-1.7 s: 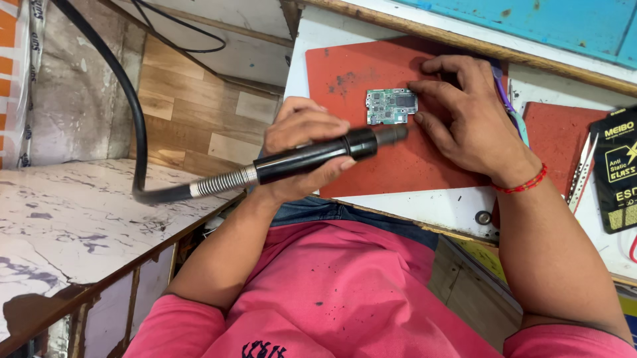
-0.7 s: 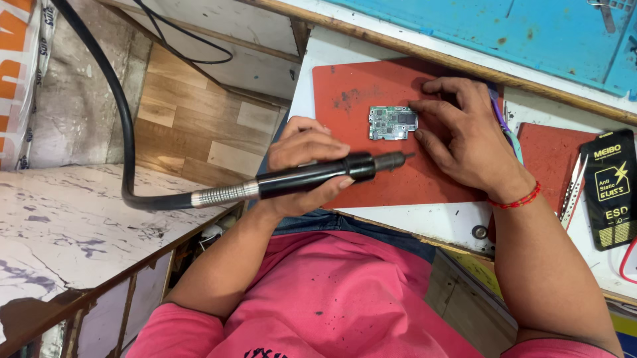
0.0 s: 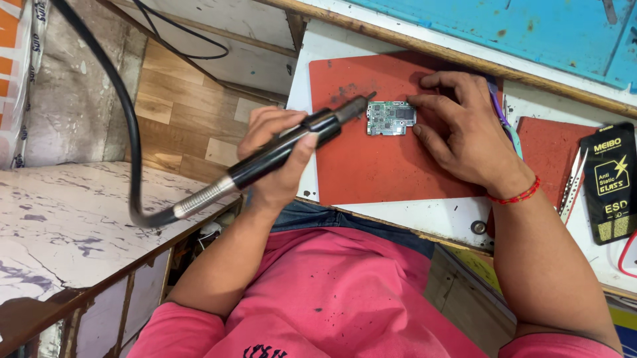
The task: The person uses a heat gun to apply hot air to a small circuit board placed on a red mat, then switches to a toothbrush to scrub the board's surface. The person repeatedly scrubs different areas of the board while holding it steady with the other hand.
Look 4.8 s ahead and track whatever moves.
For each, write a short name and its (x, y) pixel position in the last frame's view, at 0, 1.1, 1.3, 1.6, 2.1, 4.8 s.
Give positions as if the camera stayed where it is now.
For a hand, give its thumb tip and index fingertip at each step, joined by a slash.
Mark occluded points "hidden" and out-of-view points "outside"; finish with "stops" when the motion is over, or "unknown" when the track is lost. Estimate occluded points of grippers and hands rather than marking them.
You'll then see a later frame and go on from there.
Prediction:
black hot air gun with hose: (286, 149) (287, 148) (285, 148) (302, 153) (302, 155) outside
purple toothbrush: (504, 119) (504, 119) (504, 119) (504, 119) (504, 119) (478, 131)
left hand: (315, 137)/(302, 120) (319, 139)/(306, 120) (318, 136)/(300, 117) (339, 157)/(322, 126) (341, 159)/(327, 132) outside
right hand: (420, 128)/(413, 100) (420, 129)/(414, 100) (419, 129)/(412, 100) (415, 131)/(410, 103) (414, 129)/(412, 100) (491, 153)/(497, 142)

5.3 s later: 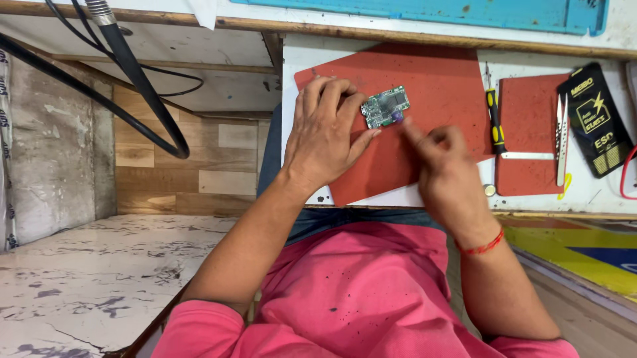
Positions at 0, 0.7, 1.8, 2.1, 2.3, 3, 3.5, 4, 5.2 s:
small green circuit board: (384, 106) (386, 106) (378, 111) (376, 113) (373, 112) (379, 106) stops
purple toothbrush: (400, 119) (419, 98) (402, 109) (385, 123) (385, 121) (399, 101) (397, 105) (401, 106) (390, 114)
left hand: (377, 133)/(363, 95) (377, 132)/(361, 98) (373, 136)/(355, 81) (370, 138)/(356, 79) (369, 138)/(357, 79) (371, 136)/(355, 103) (345, 122)/(347, 84) (319, 112)/(325, 66) (372, 138)/(358, 98)
right hand: (428, 160)/(402, 124) (432, 151)/(409, 115) (424, 152)/(400, 119) (425, 160)/(393, 125) (413, 152)/(390, 121) (420, 149)/(393, 116) (420, 153)/(394, 120) (418, 141)/(404, 114) (422, 150)/(395, 119)

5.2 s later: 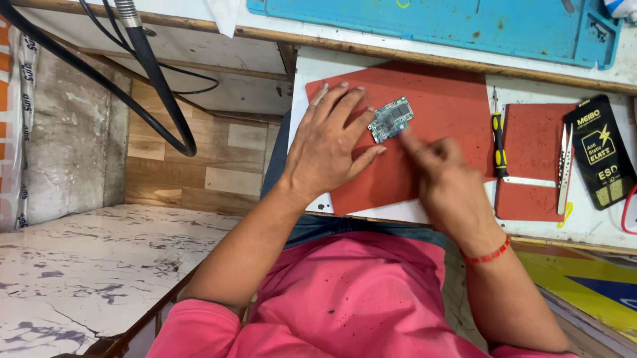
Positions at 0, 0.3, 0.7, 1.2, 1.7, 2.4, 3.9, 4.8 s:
small green circuit board: (389, 119) (391, 118) (393, 116) (391, 113) (388, 115) (389, 122) (384, 116) (385, 104)
purple toothbrush: (402, 127) (393, 137) (385, 137) (380, 135) (388, 130) (406, 119) (371, 132) (396, 120)
left hand: (381, 149)/(371, 109) (381, 146)/(370, 110) (380, 144)/(371, 108) (380, 149)/(369, 103) (373, 143)/(361, 109) (376, 146)/(361, 114) (370, 144)/(359, 106) (373, 134)/(363, 102)
right hand: (431, 166)/(406, 132) (433, 165)/(407, 131) (425, 167)/(402, 134) (422, 160)/(397, 123) (422, 169)/(399, 129) (425, 161)/(400, 125) (416, 164)/(391, 129) (428, 159)/(406, 117)

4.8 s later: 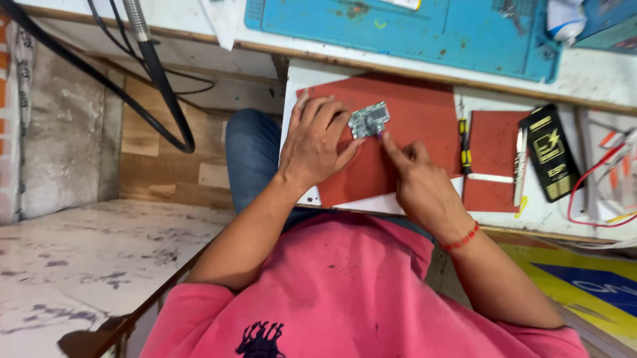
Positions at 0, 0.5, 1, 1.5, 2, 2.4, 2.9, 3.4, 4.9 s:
small green circuit board: (368, 119) (372, 118) (372, 128) (377, 122) (374, 132) (372, 131) stops
purple toothbrush: (379, 132) (366, 136) (372, 138) (393, 124) (395, 125) (384, 135) (395, 118) (387, 124) (372, 139)

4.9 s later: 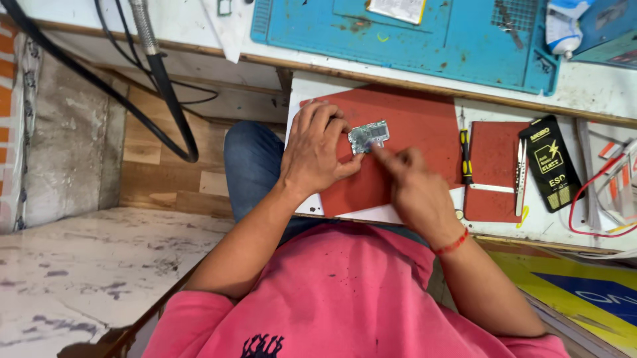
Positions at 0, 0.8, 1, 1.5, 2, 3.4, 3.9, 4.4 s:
purple toothbrush: (371, 144) (373, 142) (382, 134) (371, 152) (371, 149) (381, 144) (386, 136) (381, 135)

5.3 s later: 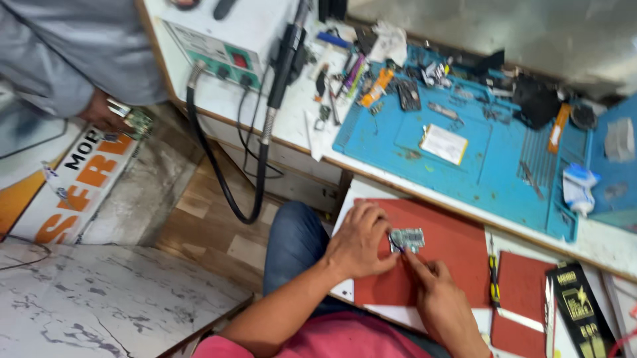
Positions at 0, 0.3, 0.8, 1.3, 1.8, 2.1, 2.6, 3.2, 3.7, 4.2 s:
small green circuit board: (406, 240) (405, 256) (407, 243) (404, 248) (399, 243) stops
purple toothbrush: (403, 250) (425, 254) (425, 237) (418, 253) (408, 251) (400, 251) (403, 252) (421, 240) (420, 238) (410, 240)
right hand: (424, 280)/(411, 248) (436, 284)/(426, 253) (433, 278)/(423, 249) (435, 286)/(422, 255) (426, 282)/(412, 253) (418, 286)/(403, 255) (427, 290)/(407, 252) (430, 281)/(417, 246) (431, 283)/(416, 249) (425, 284)/(410, 246)

